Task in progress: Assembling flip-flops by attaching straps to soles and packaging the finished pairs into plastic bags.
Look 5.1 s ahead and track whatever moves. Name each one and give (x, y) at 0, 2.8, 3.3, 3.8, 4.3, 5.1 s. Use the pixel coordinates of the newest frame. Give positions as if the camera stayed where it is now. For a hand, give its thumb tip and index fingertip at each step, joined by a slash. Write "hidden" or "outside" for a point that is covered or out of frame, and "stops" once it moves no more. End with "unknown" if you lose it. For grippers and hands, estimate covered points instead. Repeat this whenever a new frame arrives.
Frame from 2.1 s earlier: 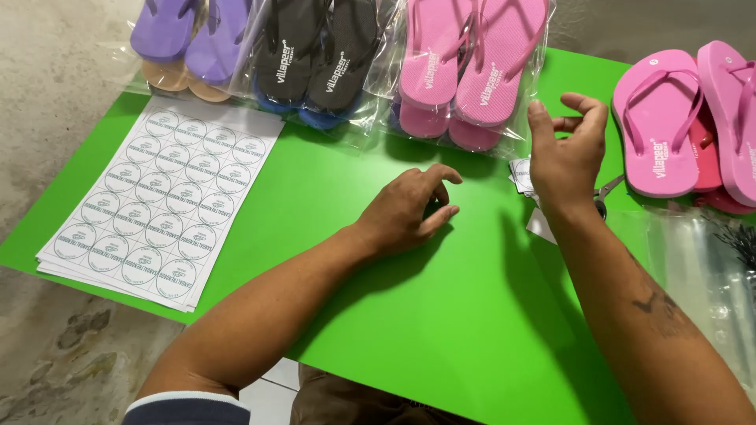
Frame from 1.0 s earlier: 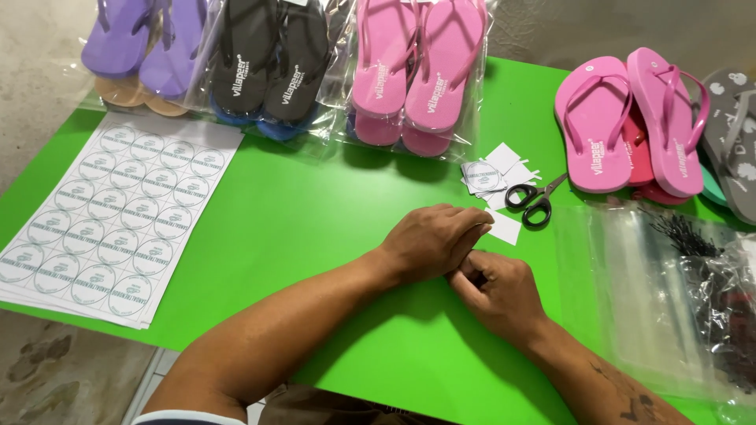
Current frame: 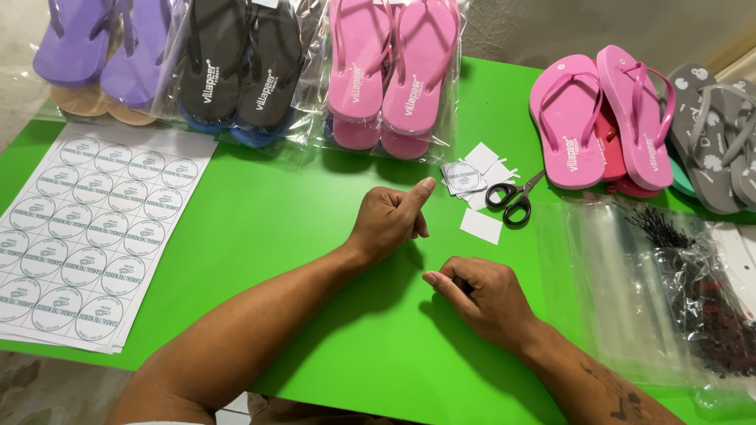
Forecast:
gray Daisy flip-flop (left foot): (706, 139) (604, 124) (365, 304) (377, 313) (367, 299) (376, 319)
gray Daisy flip-flop (right foot): (745, 144) (680, 74) (430, 261) (440, 280) (444, 262) (545, 227)
left hand: (434, 182)/(430, 229) (438, 197)/(416, 224) (333, 161)/(344, 202) (339, 227)/(322, 222) (341, 229)/(324, 212) (341, 198)/(321, 191)
right hand: (430, 273)/(440, 287) (644, 128)/(675, 69) (399, 335)/(395, 283) (455, 260)/(488, 226) (476, 245)/(480, 254) (510, 238)/(491, 235)

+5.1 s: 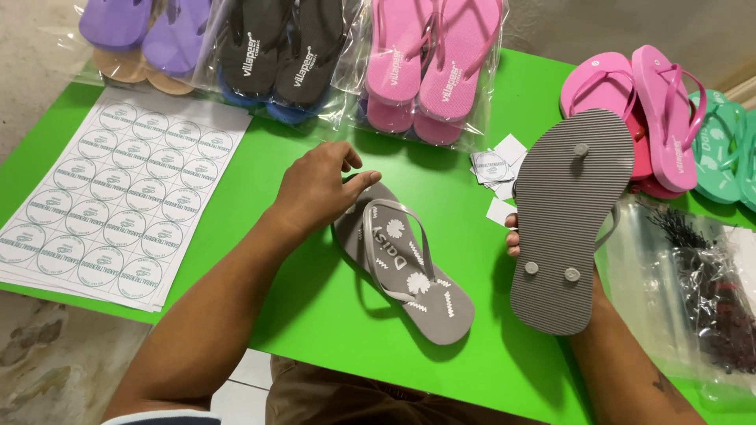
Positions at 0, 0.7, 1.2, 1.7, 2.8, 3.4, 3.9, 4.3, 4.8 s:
gray Daisy flip-flop (left foot): (402, 260) (402, 260) (402, 260) (402, 260) (402, 260) (402, 260) (402, 260) (402, 260) (411, 300)
gray Daisy flip-flop (right foot): (567, 218) (563, 219) (478, 256) (474, 256) (457, 214) (449, 219) (449, 225) (493, 204) (544, 196)
left hand: (376, 176)/(355, 168) (422, 186)/(408, 179) (443, 211)/(442, 212) (444, 214)/(447, 215) (413, 173)/(412, 161) (407, 169)/(400, 163) (422, 177)/(409, 165) (408, 161)/(398, 147) (378, 260)/(394, 228)
right hand: (534, 226)/(515, 222) (574, 211)/(544, 213) (484, 247)/(501, 211) (473, 281)/(531, 201) (504, 246)/(498, 228) (516, 228)/(486, 233) (486, 279)/(483, 262) (551, 241)/(485, 231) (532, 231)/(570, 195)

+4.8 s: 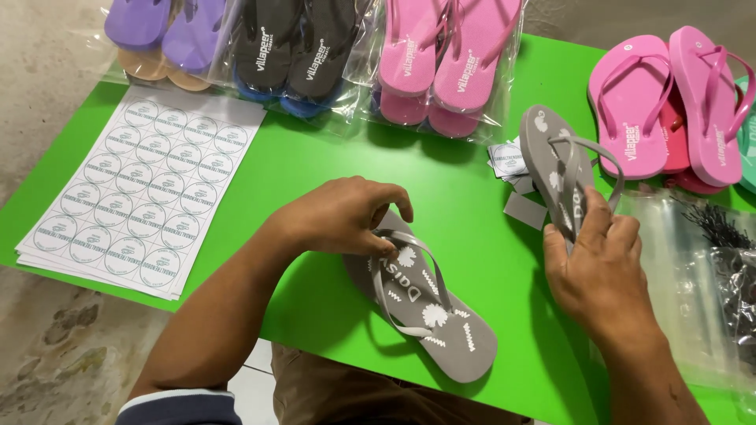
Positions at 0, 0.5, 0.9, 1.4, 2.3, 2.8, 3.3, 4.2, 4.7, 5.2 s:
gray Daisy flip-flop (left foot): (418, 295) (480, 244) (451, 249) (440, 253) (416, 199) (450, 192) (440, 201) (419, 251) (424, 258) (421, 259)
gray Daisy flip-flop (right foot): (565, 189) (555, 205) (562, 216) (562, 216) (562, 216) (562, 216) (562, 216) (574, 199) (487, 249) (493, 243)
left hand: (389, 254)/(406, 221) (431, 207)/(426, 200) (422, 210)/(440, 191) (459, 188)/(453, 187) (385, 130)/(373, 142) (404, 136)/(406, 150) (408, 151)/(409, 149) (402, 187)/(394, 155) (404, 183)/(393, 163) (404, 187)/(391, 165)
right hand: (551, 226)/(594, 188) (553, 226)/(550, 204) (483, 259)/(474, 248) (469, 261)/(459, 243) (472, 272)/(473, 234) (466, 274)/(500, 211) (515, 260)/(468, 265) (549, 219)/(648, 168) (491, 244)/(538, 197) (535, 225)/(527, 198)

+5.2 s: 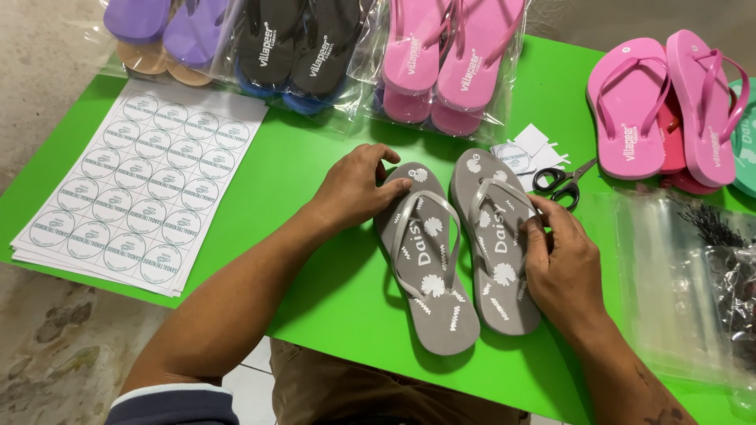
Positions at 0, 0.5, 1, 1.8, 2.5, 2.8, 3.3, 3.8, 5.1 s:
gray Daisy flip-flop (left foot): (425, 256) (407, 248) (408, 263) (395, 248) stops
gray Daisy flip-flop (right foot): (495, 241) (476, 239) (468, 240) stops
bag of black tag fasteners: (730, 274) (730, 274) (730, 274) (746, 275) (705, 296) (703, 284) (716, 295) (718, 290) (688, 276)
single black tag fastener: hidden hidden hidden hidden hidden hidden hidden (631, 205) (513, 196)
left hand: (407, 184)/(394, 162) (423, 163)/(411, 127) (451, 265)/(456, 191) (452, 260)/(462, 192) (606, 268)/(607, 245) (573, 216)/(604, 215) (607, 243)/(613, 236) (604, 184)/(615, 192) (483, 209)/(481, 209)
right hand: (537, 223)/(529, 197) (495, 236)/(529, 188) (473, 255)/(506, 197) (704, 260)/outside (690, 295)/(710, 262) (658, 289)/(678, 251) (623, 265)/(646, 225) (631, 238)/(638, 225) (540, 206)/(526, 193)

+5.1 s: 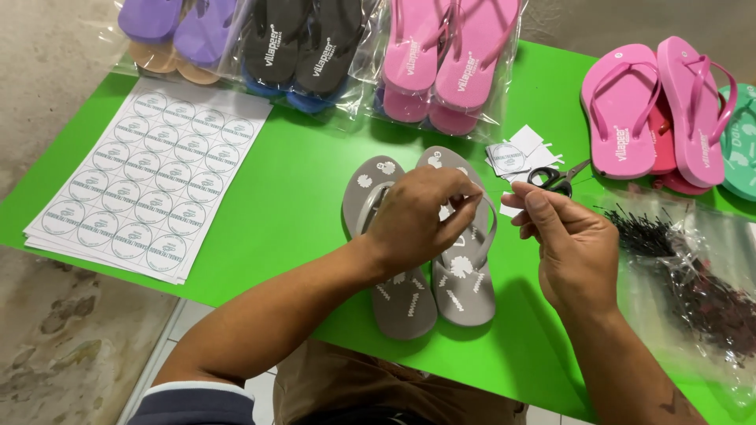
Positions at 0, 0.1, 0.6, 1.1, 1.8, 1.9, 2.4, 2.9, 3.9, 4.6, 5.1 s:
gray Daisy flip-flop (left foot): (384, 242) (384, 242) (384, 242) (393, 255) (403, 249) (404, 248) (407, 234) stops
single black tag fastener: (506, 189) (501, 195) (505, 214) (467, 219) (458, 221) (455, 220) (458, 214) (465, 208) stops
left hand: (476, 200)/(475, 200) (475, 208)/(474, 208) (405, 203)/(384, 207) (404, 226)/(412, 218) (423, 226)/(429, 207) (426, 222)/(429, 210) (418, 212)/(415, 205) (454, 201)/(451, 199) (462, 210)/(457, 200) (459, 209)/(460, 198) (460, 213)/(464, 203)
right hand: (531, 199)/(519, 187) (529, 196)/(516, 187) (521, 219)/(522, 207) (482, 223)/(484, 222) (478, 225)/(479, 219) (474, 224)/(474, 217) (482, 218)/(488, 215) (481, 216)/(489, 216) (471, 219)/(484, 214) (481, 211)/(486, 212) (476, 214)/(482, 212)

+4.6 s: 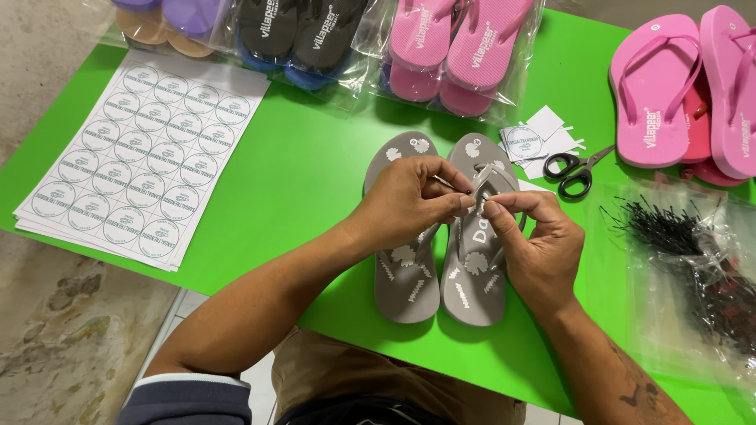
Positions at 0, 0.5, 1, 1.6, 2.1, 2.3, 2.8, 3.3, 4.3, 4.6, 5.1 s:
right hand: (491, 203)/(496, 203) (485, 206)/(492, 204) (483, 207)/(491, 203) (485, 206)/(490, 204) (488, 202)/(492, 200) (489, 201)/(490, 201) (483, 203)/(480, 208) stops

